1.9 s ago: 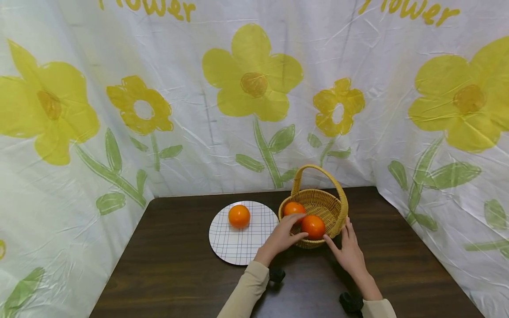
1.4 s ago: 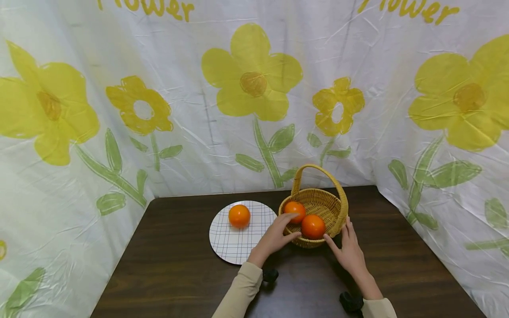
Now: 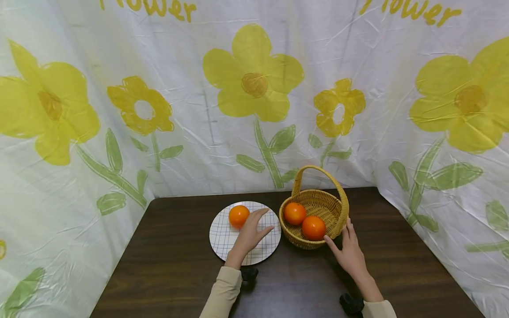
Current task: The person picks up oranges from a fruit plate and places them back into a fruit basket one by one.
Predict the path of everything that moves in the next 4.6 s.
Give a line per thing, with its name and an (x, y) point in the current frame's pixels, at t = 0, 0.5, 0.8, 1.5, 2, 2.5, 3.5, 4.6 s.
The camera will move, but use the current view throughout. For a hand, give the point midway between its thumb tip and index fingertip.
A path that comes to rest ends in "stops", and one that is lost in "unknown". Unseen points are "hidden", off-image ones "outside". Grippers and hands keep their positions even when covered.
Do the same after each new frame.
orange: (239, 216) (239, 216) (239, 216) (241, 216) (240, 216) (240, 215) (243, 217) (259, 215)
left hand: (268, 218) (260, 216) (255, 214) (246, 213) (239, 212) (238, 213) (242, 214) (259, 215)

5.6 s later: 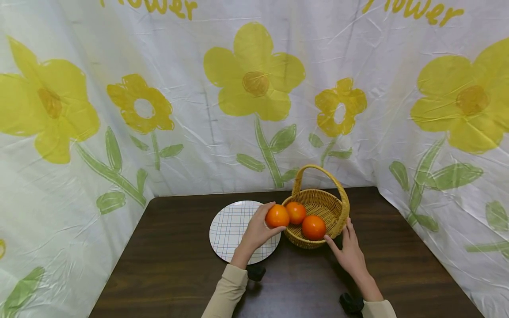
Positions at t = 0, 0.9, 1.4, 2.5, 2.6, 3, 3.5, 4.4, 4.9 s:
orange: (278, 217) (290, 218) (294, 218) (298, 218) (297, 218) (297, 221) stops
orange: (295, 213) (295, 213) (295, 213) (303, 209) (305, 208) stops
left hand: (278, 216) (290, 216) (294, 216) (297, 216) (297, 216) (297, 218) (297, 218) (295, 220) (290, 222)

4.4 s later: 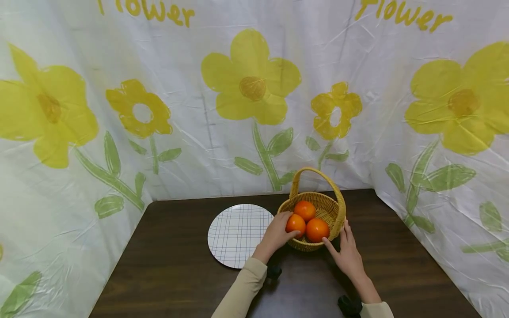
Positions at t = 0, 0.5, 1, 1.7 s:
left hand: (293, 222) (288, 224) (286, 227) (280, 230)
right hand: (330, 230) (330, 231) (332, 236) (332, 242)

